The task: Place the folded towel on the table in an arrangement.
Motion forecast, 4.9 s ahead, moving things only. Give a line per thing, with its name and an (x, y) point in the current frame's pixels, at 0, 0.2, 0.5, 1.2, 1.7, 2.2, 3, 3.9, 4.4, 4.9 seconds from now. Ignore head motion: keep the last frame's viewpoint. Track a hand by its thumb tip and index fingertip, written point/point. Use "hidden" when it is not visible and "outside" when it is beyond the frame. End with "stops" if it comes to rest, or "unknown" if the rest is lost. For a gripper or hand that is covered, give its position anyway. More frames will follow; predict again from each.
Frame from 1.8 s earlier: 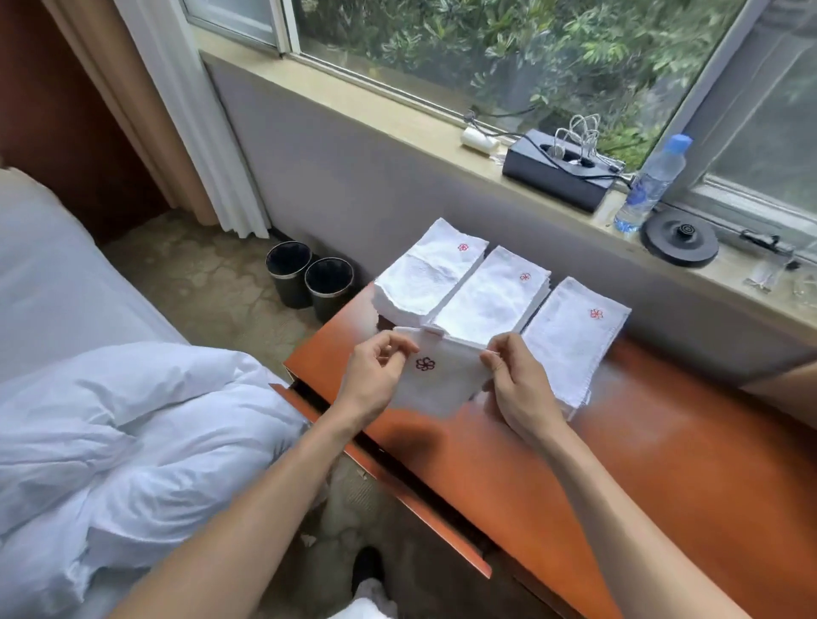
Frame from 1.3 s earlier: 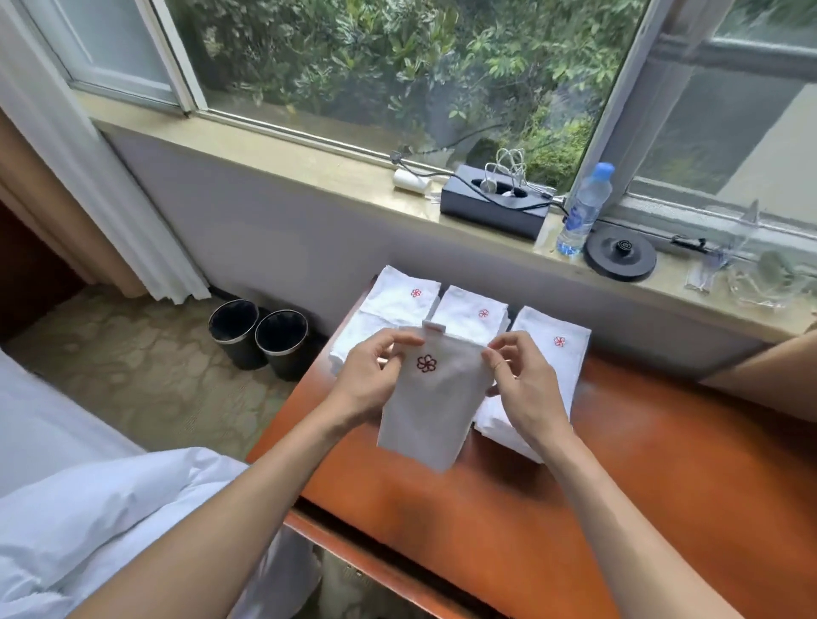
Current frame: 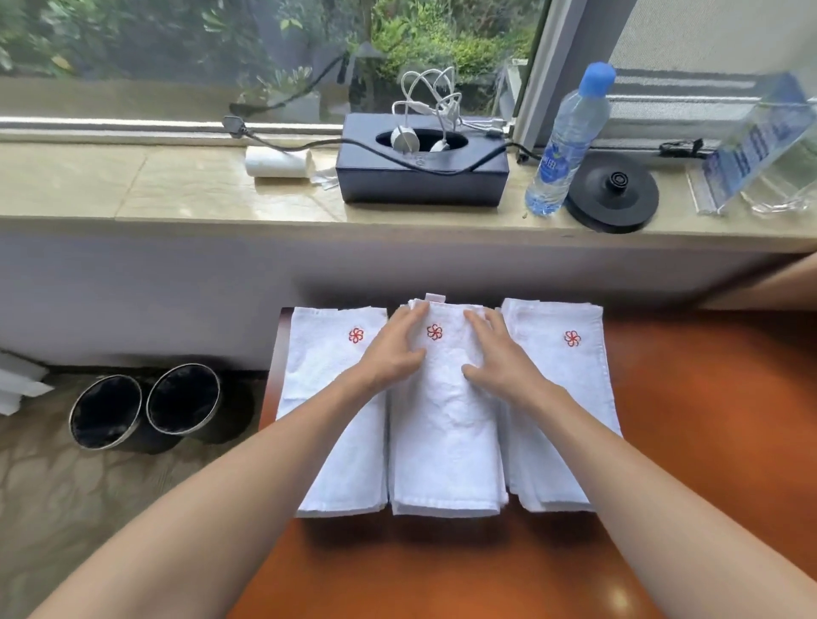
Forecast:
white towel with red flower and tag: (444, 406) (441, 400) (445, 397) (428, 397) stops
left hand: (415, 353)/(425, 308) (410, 348)/(421, 298) (415, 379)/(424, 337) (410, 520)/(416, 489) outside/(606, 575) outside outside outside outside outside
right hand: (466, 366)/(467, 310) (463, 357)/(465, 298) (469, 385)/(471, 338) (490, 545)/(482, 494) outside/(695, 597) outside outside outside outside outside

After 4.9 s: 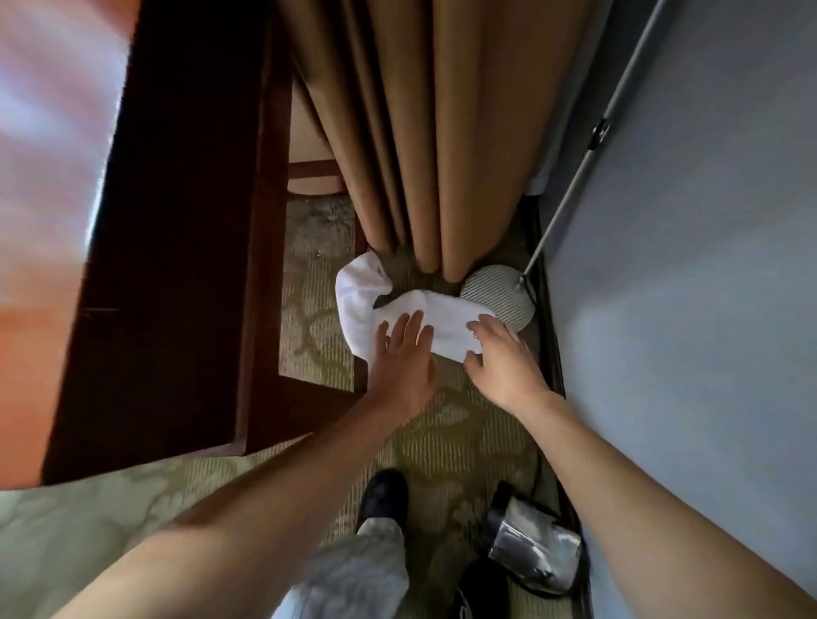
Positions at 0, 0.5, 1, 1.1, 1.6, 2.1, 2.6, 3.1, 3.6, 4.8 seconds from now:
white towel with blue flower: (359, 300) (359, 300) (359, 300) (359, 300) (359, 327) (462, 363) (455, 520) hidden hidden hidden
white towel with red flower: (442, 322) (442, 322) (442, 322) (442, 322) (422, 343) (500, 421) outside hidden hidden hidden
left hand: (429, 359)/(426, 323) (405, 373)/(406, 334) (393, 378)/(386, 338) (387, 376)/(381, 341) (386, 363)/(381, 353) (456, 380)/(454, 376) (493, 446)/(456, 500) unknown
right hand: (468, 353)/(469, 322) (440, 361)/(436, 340) (438, 363)/(436, 347) (436, 362)/(437, 347) (448, 356)/(439, 355) (507, 383)/(501, 358) (600, 446)/(575, 392) unknown

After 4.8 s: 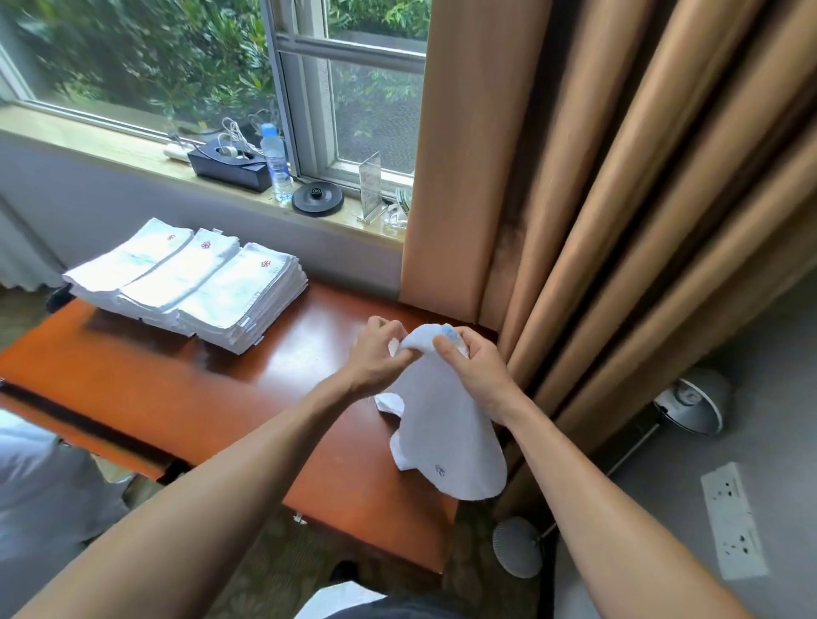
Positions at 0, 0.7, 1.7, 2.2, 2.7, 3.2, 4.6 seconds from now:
white towel with blue flower: (449, 411) (453, 403) (440, 416) (450, 414) (462, 434) (460, 409) (454, 468)
left hand: (419, 347)/(404, 348) (397, 349)/(395, 356) (445, 372)/(442, 358) (462, 359)/(442, 359) (463, 371)/(474, 338) (462, 348)/(469, 347) (446, 404)/(449, 411)
right hand: (438, 334)/(434, 340) (520, 329)/(514, 335) (461, 363)/(462, 365) (470, 368)/(470, 370) (480, 366)/(473, 365) (474, 420)/(474, 410) (432, 405)/(441, 402)

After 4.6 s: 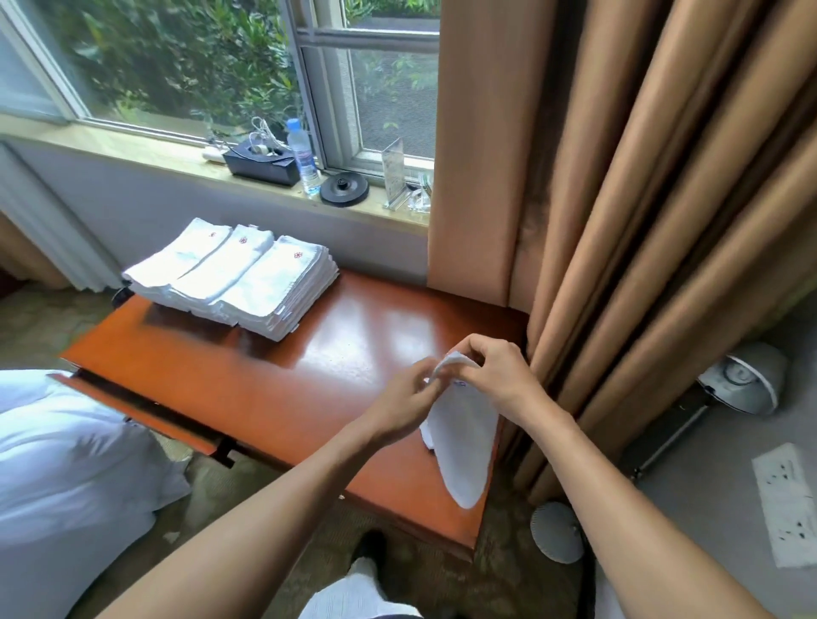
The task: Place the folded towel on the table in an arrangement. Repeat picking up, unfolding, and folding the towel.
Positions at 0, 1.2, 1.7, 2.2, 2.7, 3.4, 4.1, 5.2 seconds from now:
white towel with blue flower: (463, 431) (187, 280) (167, 266) (203, 271) (224, 282) (225, 276) (215, 266) (215, 266)
white towel with red flower: (428, 433) (428, 433) (428, 433) (428, 433) (428, 433) (428, 433) (428, 433) (402, 348)
left hand: (451, 368)/(456, 376) (142, 222)/(153, 226) (123, 209)/(131, 208) (183, 211)/(187, 221) (213, 224)/(208, 231) (189, 261)/(203, 248) (178, 302)/(194, 281) (383, 377)/(396, 377)
right hand: (439, 370)/(447, 367) (194, 232)/(190, 239) (168, 208)/(157, 215) (207, 220)/(212, 214) (236, 235)/(239, 232) (206, 275)/(224, 260) (196, 310)/(210, 293) (400, 389)/(416, 381)

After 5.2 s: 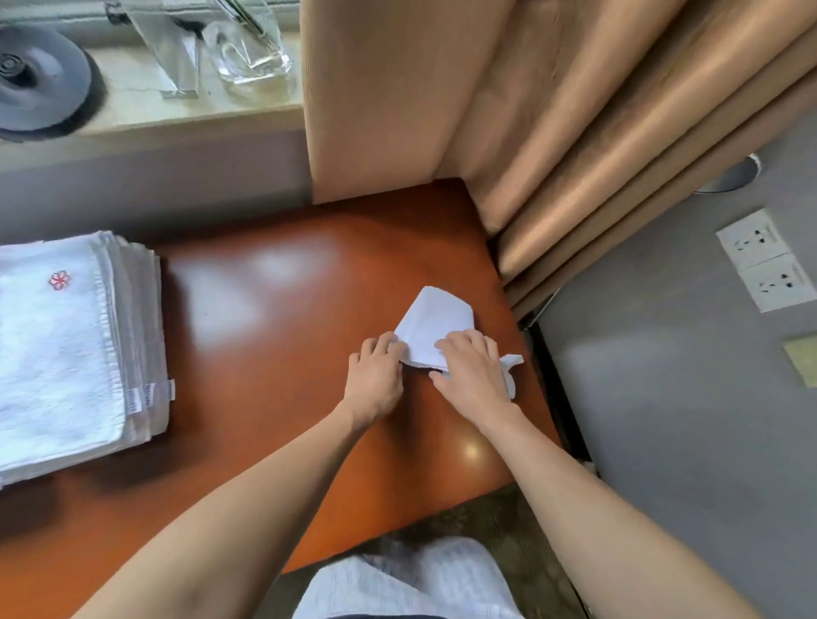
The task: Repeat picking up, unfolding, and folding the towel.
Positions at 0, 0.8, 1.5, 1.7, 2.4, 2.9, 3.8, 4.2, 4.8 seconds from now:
white towel with red flower: (447, 337) (456, 349) (558, 290) (599, 248) (658, 218) (676, 203) (553, 231) (544, 287) (540, 289)
left hand: (394, 363)/(403, 349) (421, 357)/(427, 364) (605, 180)/(587, 218) (770, 12)/(724, 86) outside outside (589, 258)/(580, 258) (652, 228)/(641, 210) (672, 191)/(598, 220)
right hand: (435, 368)/(439, 344) (473, 354)/(472, 353) (684, 169)/(657, 218) (816, 43)/(733, 137) outside outside (777, 88)/outside (639, 243)/(609, 203) (667, 225)/(678, 217)

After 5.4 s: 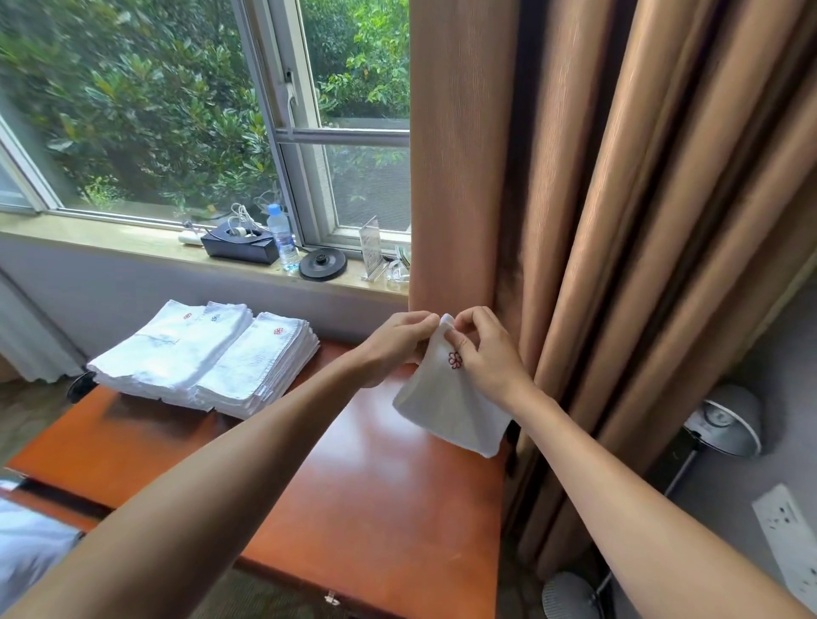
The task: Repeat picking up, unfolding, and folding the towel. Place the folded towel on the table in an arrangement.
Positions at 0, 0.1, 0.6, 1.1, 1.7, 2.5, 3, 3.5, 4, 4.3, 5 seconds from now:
white towel with red flower: (449, 396) (444, 395) (441, 403) (429, 408) (272, 401) (59, 335) (53, 311) (106, 320) (146, 334) (141, 334) (130, 330)
left hand: (439, 319)/(450, 339) (439, 320)/(443, 337) (441, 325)/(451, 341) (420, 336)/(427, 348) (235, 368)/(234, 375) (42, 299)/(46, 298) (63, 278)/(65, 275) (133, 279)/(134, 279) (169, 297)/(174, 293) (154, 322)/(165, 307) (118, 363)/(133, 346)
right hand: (449, 332)/(456, 335) (451, 332)/(459, 336) (457, 330)/(466, 341) (436, 340)/(428, 343) (291, 337)/(287, 341) (106, 300)/(110, 304) (105, 280)/(107, 285) (160, 287)/(160, 287) (194, 301)/(200, 299) (175, 328)/(187, 320) (144, 364)/(157, 355)

